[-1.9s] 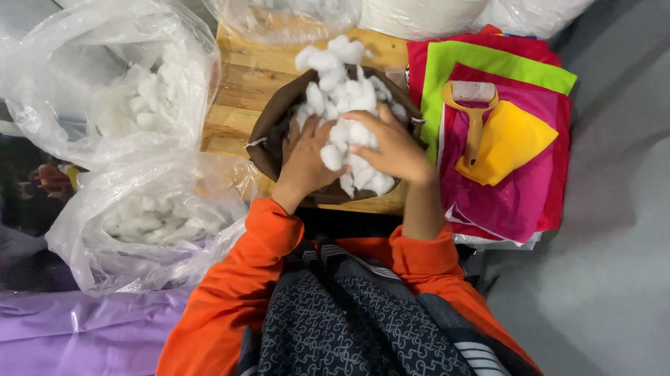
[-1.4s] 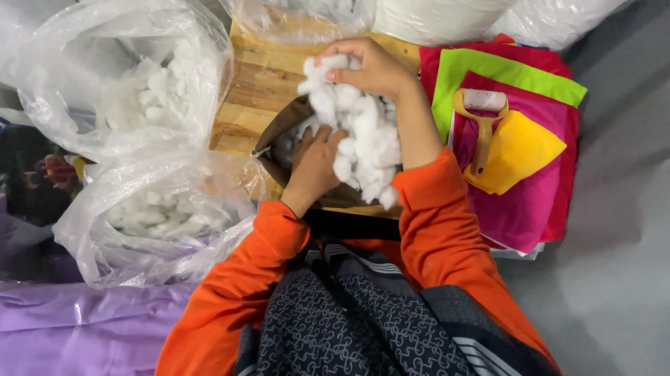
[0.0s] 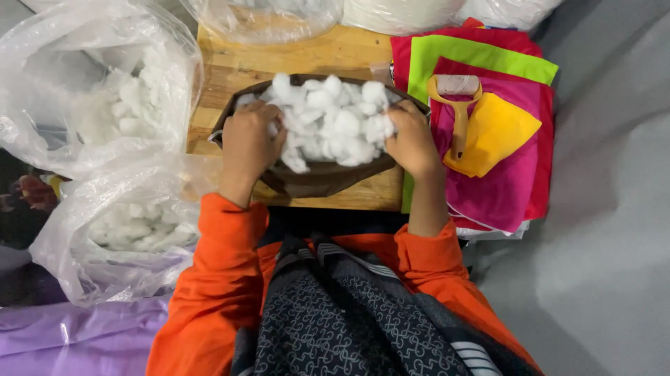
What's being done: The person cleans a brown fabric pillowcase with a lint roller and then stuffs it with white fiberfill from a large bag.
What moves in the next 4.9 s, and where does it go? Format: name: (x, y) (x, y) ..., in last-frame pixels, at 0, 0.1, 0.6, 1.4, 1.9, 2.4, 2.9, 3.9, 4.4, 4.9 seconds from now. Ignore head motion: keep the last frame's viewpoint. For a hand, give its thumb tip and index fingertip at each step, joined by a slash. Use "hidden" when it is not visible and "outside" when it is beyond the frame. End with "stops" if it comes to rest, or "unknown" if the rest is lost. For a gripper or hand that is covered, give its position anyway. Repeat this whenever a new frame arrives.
brown fabric pillowcase: (322, 136) (320, 132) (322, 138) (330, 128) (329, 123) (340, 130) (340, 131) (332, 130) stops
bunch of white fiberfill: (328, 121) (326, 121) (329, 124) (327, 119) (328, 115) (341, 127) (347, 123) (342, 120) (332, 118) (333, 122)
left hand: (285, 134)/(285, 123) (293, 147)/(289, 124) (286, 139)/(292, 115) (331, 170)/(336, 118) (269, 142)/(263, 119) (261, 153)/(277, 115) (284, 164)/(295, 131) (320, 147)/(322, 115) (331, 169)/(335, 137) (335, 163)/(349, 126)
right hand: (388, 137)/(379, 119) (386, 144)/(377, 106) (388, 140)/(382, 120) (346, 155)/(333, 108) (320, 151)/(318, 136) (319, 153)/(310, 133) (329, 152)/(320, 139) (362, 163)/(358, 153) (350, 125)/(347, 109) (382, 149)/(372, 142)

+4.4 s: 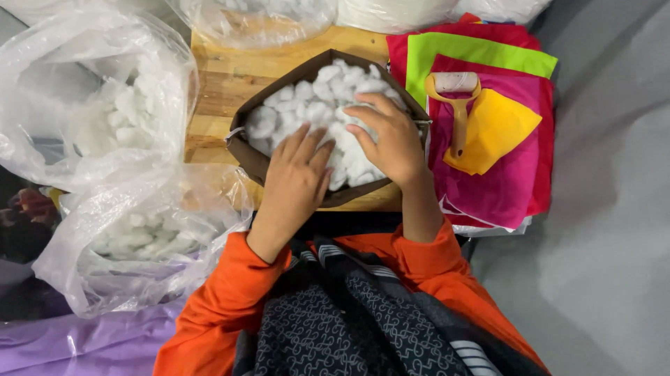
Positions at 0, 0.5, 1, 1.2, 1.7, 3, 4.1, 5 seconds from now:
brown fabric pillowcase: (329, 127) (329, 132) (329, 128) (330, 131) (342, 122) (348, 135) (345, 132) (328, 144)
bunch of white fiberfill: (329, 122) (330, 126) (332, 121) (333, 122) (336, 117) (347, 129) (350, 138) (332, 151)
left hand: (330, 174)/(332, 141) (333, 167)/(346, 130) (362, 173)/(369, 156) (381, 158)/(391, 152) (386, 159)/(394, 157) (332, 153)/(330, 125) (244, 141)/(270, 143) (250, 146)/(244, 149)
right hand: (347, 128)/(344, 112) (381, 151)/(370, 145) (405, 152)/(401, 145) (418, 145)/(433, 136) (441, 132)/(444, 156) (347, 143)/(349, 112) (422, 139)/(409, 138) (406, 149)/(411, 136)

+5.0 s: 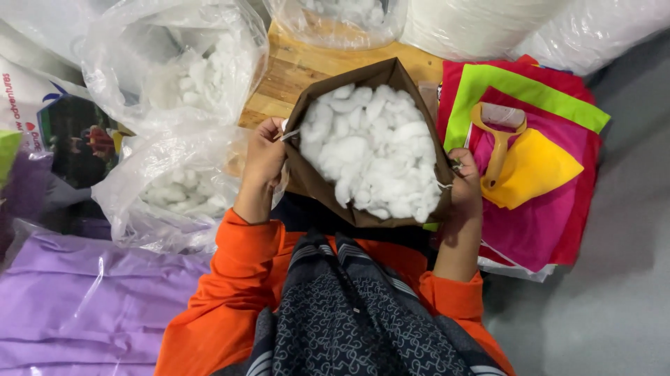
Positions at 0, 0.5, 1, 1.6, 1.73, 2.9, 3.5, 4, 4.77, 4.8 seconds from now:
brown fabric pillowcase: (367, 144) (378, 144) (385, 147) (387, 135) (391, 139) (388, 137) (421, 78) (391, 111) (377, 123) (376, 124)
bunch of white fiberfill: (370, 151) (389, 151) (394, 151) (392, 141) (398, 143) hidden hidden hidden hidden hidden
left hand: (298, 129)/(291, 131) (328, 118)/(336, 119) (329, 125)/(338, 107) (308, 125)/(325, 119) (311, 127)/(327, 116) (261, 88)/(288, 100) outside (295, 177)/(326, 158) (383, 171)/(366, 121) (382, 172)/(366, 121)
right hand: (439, 166)/(447, 156) (452, 151)/(453, 129) (452, 156)/(440, 151) (464, 145)/(448, 141) (471, 139)/(456, 137) (534, 139)/(503, 143) (663, 66)/(663, 78) (472, 212)/(448, 206) (374, 92)/(385, 63) (375, 92)/(386, 63)

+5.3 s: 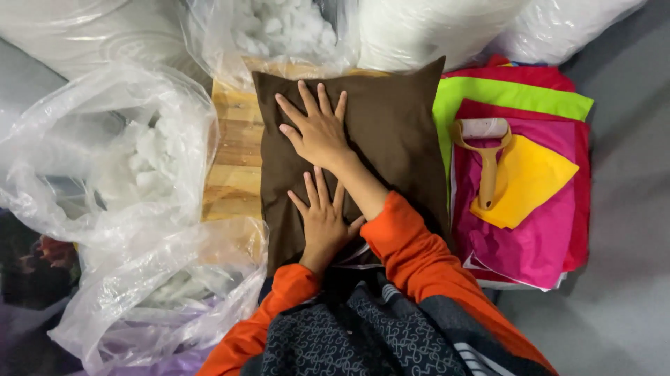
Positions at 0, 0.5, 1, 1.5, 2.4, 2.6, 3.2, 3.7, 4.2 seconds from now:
left hand: (366, 222)/(343, 181) (364, 222)/(346, 181) (371, 218)/(345, 176) (372, 218)/(345, 173) (356, 209)/(305, 175) (359, 207)/(306, 175) (294, 239)/(275, 239) (355, 215)/(305, 175) (355, 212)/(304, 174)
right hand: (281, 129)/(277, 97) (284, 133)/(280, 104) (377, 115)/(386, 85) (383, 119)/(391, 85) (332, 145)/(336, 116) (354, 133)/(363, 103) (384, 162)/(397, 135) (394, 189)/(411, 162) (395, 177)/(418, 146)

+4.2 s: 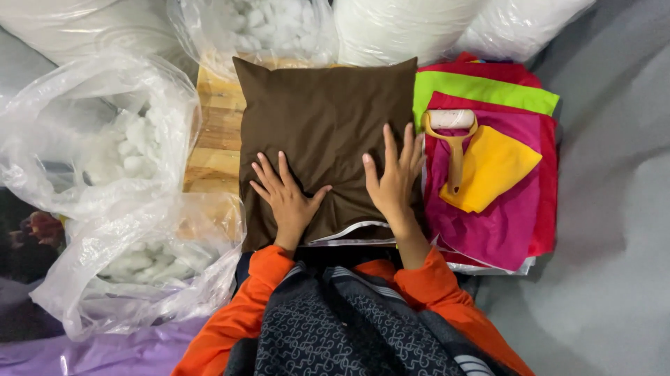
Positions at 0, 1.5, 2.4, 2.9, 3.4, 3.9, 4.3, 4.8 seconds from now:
brown fabric pillowcase: (330, 153) (330, 157) (310, 134) (338, 171) (322, 149) (322, 138) (323, 136) (316, 139)
left hand: (329, 190)/(279, 150) (293, 198)/(238, 169) (352, 242)/(333, 192) (342, 200)/(332, 162) (315, 198)/(283, 154) (313, 194)/(269, 155) (307, 193)/(259, 155) (306, 197)/(260, 157)
right hand: (365, 155)/(384, 125) (318, 201)/(314, 170) (396, 174)/(405, 140) (419, 195)/(431, 175) (339, 115)/(347, 89) (273, 102)/(278, 70) (252, 132)/(248, 102) (329, 98)/(338, 68)

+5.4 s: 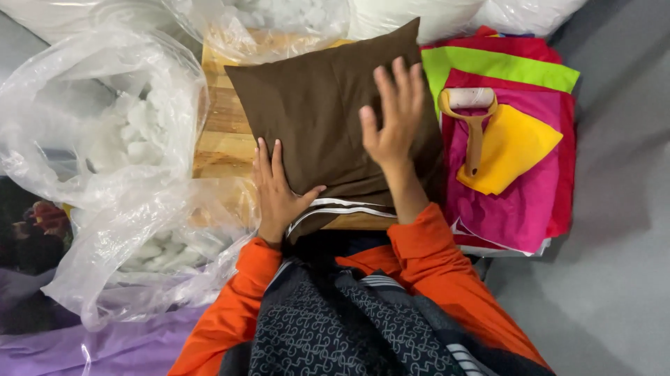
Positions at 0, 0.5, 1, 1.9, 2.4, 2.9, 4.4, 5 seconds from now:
brown fabric pillowcase: (341, 127) (350, 130) (338, 134) (342, 125) (341, 135) (344, 136) (373, 198) (377, 157)
left hand: (325, 191)/(277, 140) (327, 190)/(272, 140) (325, 183)/(294, 143) (325, 95)/(308, 63) (333, 157)/(318, 119) (336, 249)/(330, 228) (255, 191)/(249, 142) (239, 143)/(251, 103)
right hand: (354, 109)/(368, 71) (292, 147)/(284, 119) (365, 71)/(373, 50) (356, 86)/(361, 61) (361, 140)/(369, 109) (379, 228)/(379, 215) (519, 151)/(499, 138) (522, 138)/(501, 120)

